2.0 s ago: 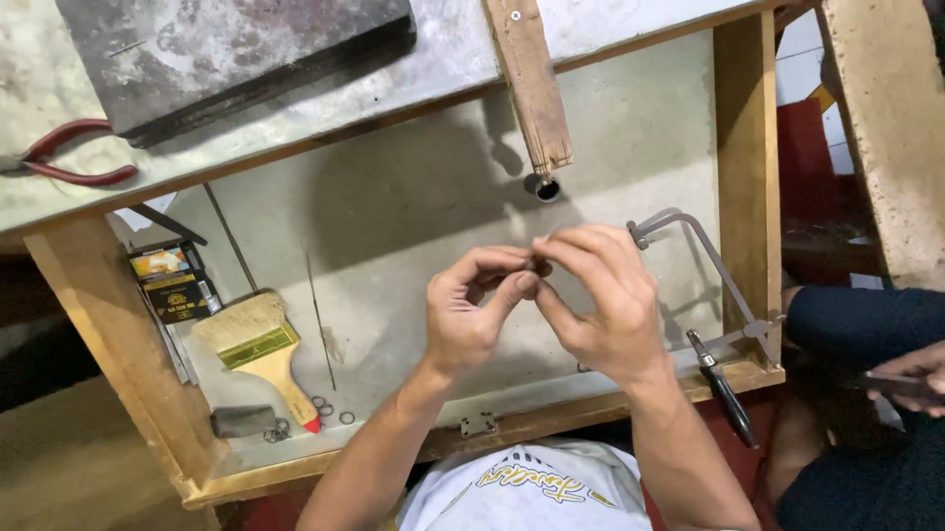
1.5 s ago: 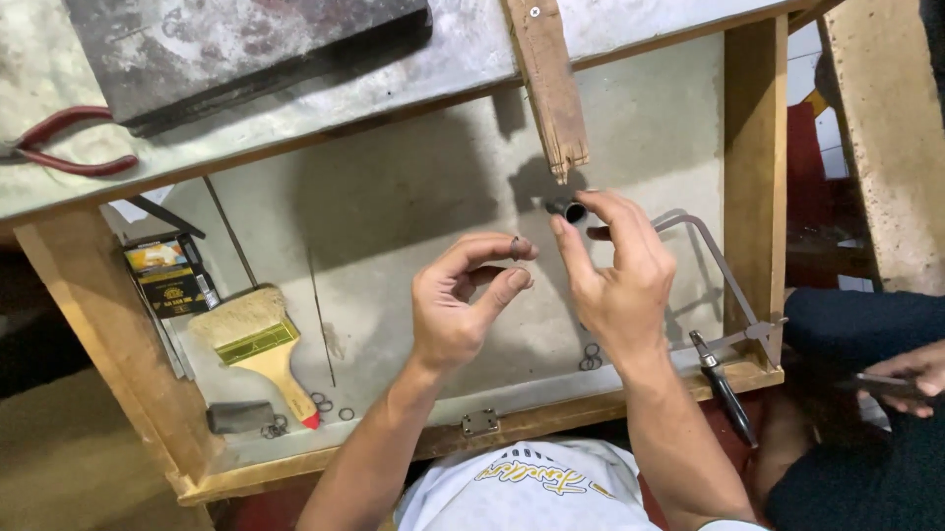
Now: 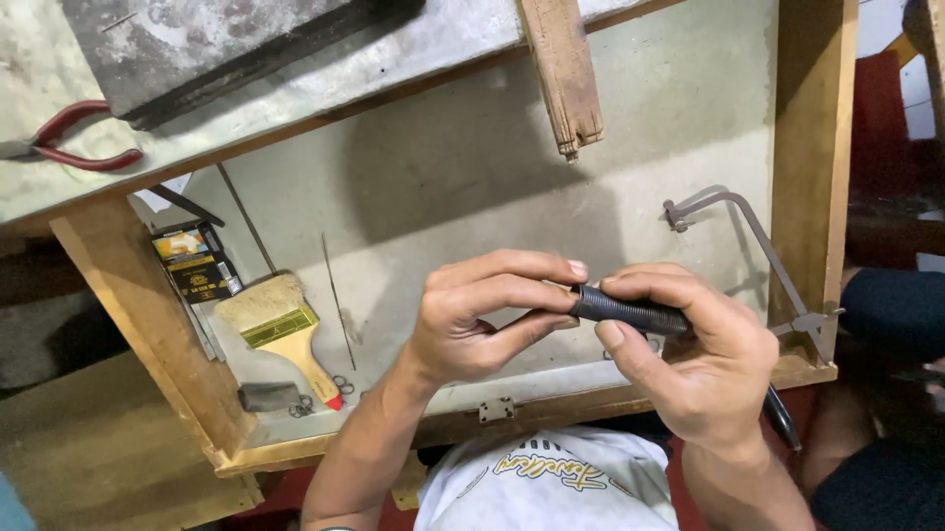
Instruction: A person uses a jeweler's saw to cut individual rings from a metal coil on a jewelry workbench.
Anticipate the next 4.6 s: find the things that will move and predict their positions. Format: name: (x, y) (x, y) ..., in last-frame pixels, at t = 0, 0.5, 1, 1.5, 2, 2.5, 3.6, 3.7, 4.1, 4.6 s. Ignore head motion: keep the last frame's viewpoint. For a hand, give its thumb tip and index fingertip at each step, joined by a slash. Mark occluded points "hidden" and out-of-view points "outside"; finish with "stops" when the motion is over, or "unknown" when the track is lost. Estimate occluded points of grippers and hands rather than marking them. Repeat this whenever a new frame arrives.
dark metal wire coil: (629, 311) (631, 316) (632, 328) (629, 338) (628, 347) (621, 350) (576, 301) (571, 292) (570, 310) (566, 366)
thin metal needle file: hidden hidden hidden hidden hidden hidden hidden hidden (884, 272) (823, 432)
left hand: (573, 318)/(574, 301) (570, 321)/(574, 306) (568, 328)/(573, 320) (559, 337)/(571, 329) (549, 348)/(571, 340) (549, 352)/(568, 341) (533, 295)/(537, 286) (526, 285)/(531, 276) (534, 306)/(536, 295) (518, 358)/(535, 353)
right hand: (606, 321)/(618, 289) (604, 326)/(617, 296) (602, 337)/(619, 305) (599, 345)/(617, 313) (597, 359)/(614, 324) (598, 364)/(609, 327) unknown

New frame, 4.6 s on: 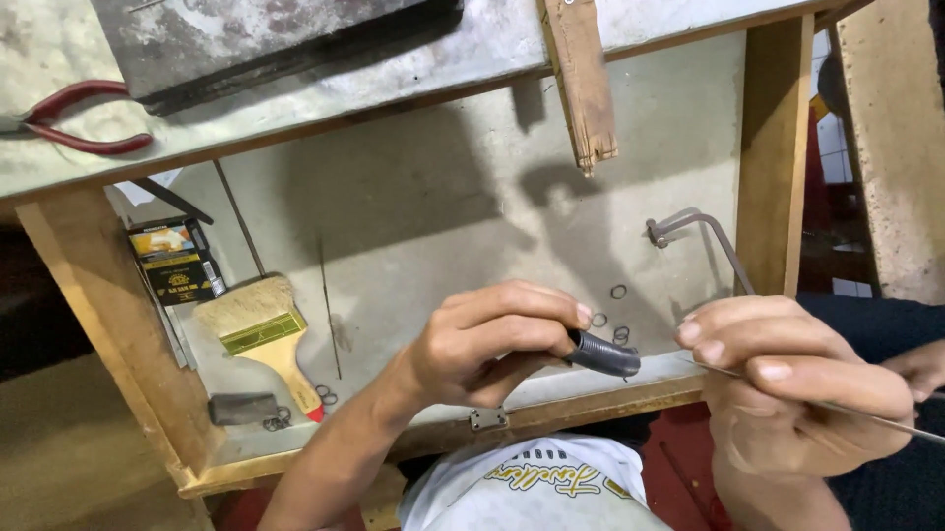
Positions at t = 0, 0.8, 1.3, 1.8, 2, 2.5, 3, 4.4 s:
dark metal wire coil: (604, 355) (622, 377) (610, 352) (599, 325) (602, 327) (594, 328) (595, 336) (602, 338)
thin metal needle file: (834, 406) (824, 413) (808, 384) (756, 359) (752, 352) (732, 348) (728, 352) (741, 370)
left hand: (557, 350)/(569, 346) (561, 384)/(585, 375) (570, 348)/(581, 340) (571, 309)/(569, 302) (574, 310)/(575, 305) (574, 310)/(571, 311) (579, 320)/(576, 318) (585, 325)/(582, 320)
right hand: (756, 378)/(769, 367) (776, 391)/(767, 365) (748, 362)/(730, 335) (631, 329)/(642, 322) (627, 322)/(646, 315) (607, 318)/(622, 318) (610, 324)/(635, 325) (610, 337)/(637, 337)

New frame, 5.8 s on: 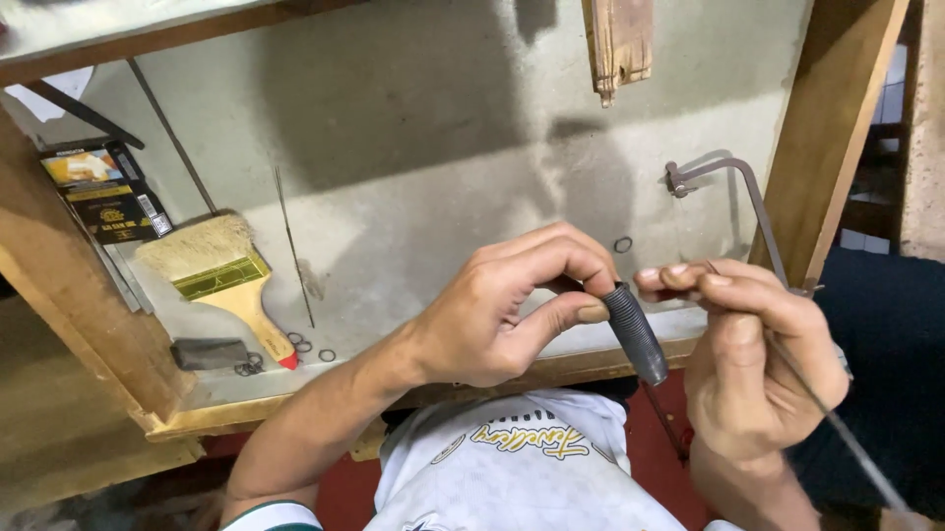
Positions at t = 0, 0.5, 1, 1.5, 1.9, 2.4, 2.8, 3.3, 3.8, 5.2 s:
dark metal wire coil: (635, 333) (638, 326) (642, 340) (632, 368) (633, 378) (633, 359) (630, 308) (630, 291) (644, 281) (618, 248)
thin metal needle file: (820, 406) (723, 410) (714, 415) (690, 425) (685, 431) (692, 420) (720, 394) (736, 388) (747, 376) (772, 385)
left hand: (602, 302)/(601, 297) (601, 299)/(602, 291) (599, 308)/(605, 301) (593, 329)/(595, 326) (585, 336)/(592, 334) (586, 325)/(589, 320) (592, 285)/(589, 278) (585, 260)/(587, 250) outside (595, 218)/(604, 214)
right hand: (729, 320)/(711, 293) (624, 332)/(656, 305) (618, 337)/(655, 316) (598, 366)/(638, 348) (592, 374)/(634, 356) (597, 356)/(634, 333) (604, 306)/(634, 284) (619, 296)/(644, 271) (634, 294)/(656, 266) (762, 260)/(705, 207)

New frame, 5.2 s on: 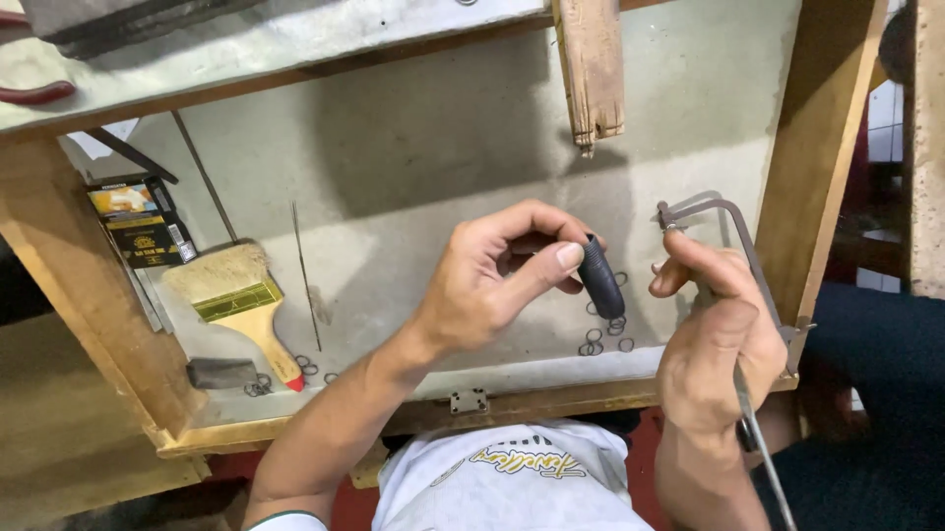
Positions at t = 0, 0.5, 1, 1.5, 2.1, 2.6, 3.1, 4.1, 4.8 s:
dark metal wire coil: (600, 279) (601, 201) (592, 194) (592, 187) stops
thin metal needle file: (747, 413) (785, 299) (736, 285) (754, 254) (756, 248) (755, 250) (756, 261) (754, 260) (770, 225)
left hand: (577, 251)/(588, 247) (580, 172)/(582, 166) (578, 162)/(573, 159) stops
right hand: (733, 293)/(684, 242) (666, 221)/(665, 197) (624, 199)/(647, 173) (617, 180)/(636, 177) (617, 177)/(648, 185) (615, 177)/(647, 185) (609, 177)/(643, 188) (610, 181)/(646, 193) (694, 175)/(680, 182)

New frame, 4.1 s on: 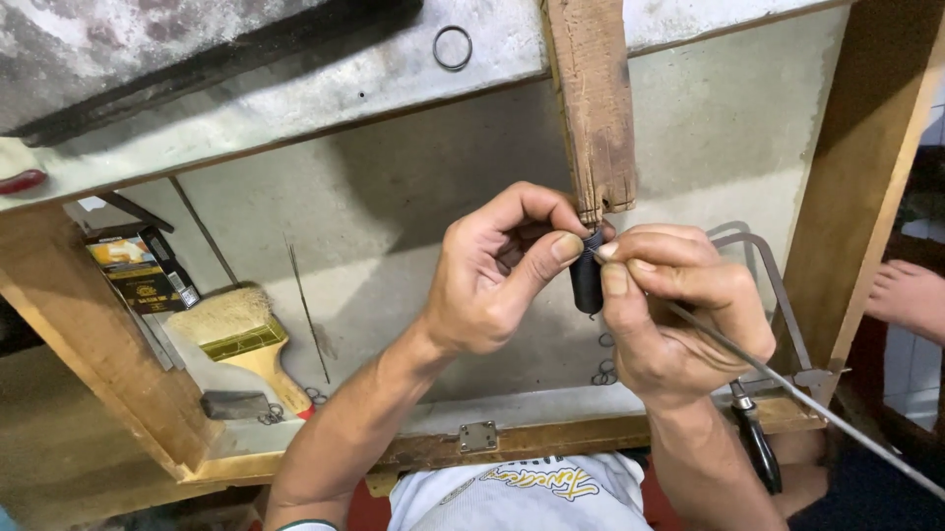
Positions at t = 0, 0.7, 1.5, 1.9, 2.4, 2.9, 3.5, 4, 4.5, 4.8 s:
dark metal wire coil: (586, 274) (589, 270) (572, 380) (596, 319) (573, 238) (562, 209) (553, 210) (550, 184) stops
thin metal needle file: (774, 376) (793, 340) hidden hidden hidden hidden hidden hidden hidden hidden
left hand: (573, 241)/(578, 232) (570, 247)/(572, 235) (529, 355)/(534, 338) (515, 315)/(525, 278) (565, 254)/(584, 218) (567, 234)/(570, 186) (578, 244)/(573, 183) (576, 210)/(588, 170) (574, 207)/(589, 173) (564, 208)/(578, 176)
right hand: (612, 264)/(652, 283) (706, 271)/(691, 275) (822, 45)/outside (607, 312)/(616, 293) (593, 292)/(607, 285) (599, 247)/(611, 255) (597, 229)/(614, 247) (595, 215)/(607, 232) stops

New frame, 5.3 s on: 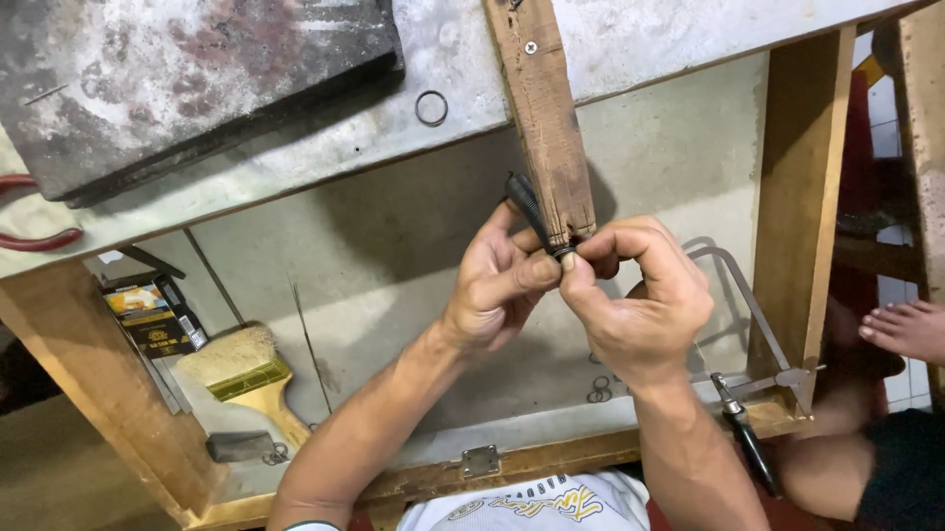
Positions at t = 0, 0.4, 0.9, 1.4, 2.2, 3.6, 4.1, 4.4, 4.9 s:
dark metal wire coil: (534, 214) (532, 216) (537, 219) (544, 231) (546, 231) (547, 234) (544, 239) (545, 245) (538, 250)
jeweler's saw: (763, 326) (763, 326) (763, 326) (834, 363) (628, 233) (637, 188) (620, 194) (643, 222) (712, 209)
left hand: (561, 264)/(551, 194) (556, 258)/(551, 191) (548, 258)/(560, 217) (539, 258)/(576, 243) (551, 252)/(563, 214) (545, 257)/(561, 214) (547, 258)/(553, 211) (543, 268)/(577, 267) (540, 266)/(532, 228)
right hand: (573, 241)/(583, 250) (569, 245)/(580, 252) (719, 423)/(772, 402) (707, 456)/(688, 380) (618, 311)/(597, 282) (603, 321)/(585, 290) (599, 330)/(566, 300) (606, 372)/(590, 328) (628, 370)/(635, 325)

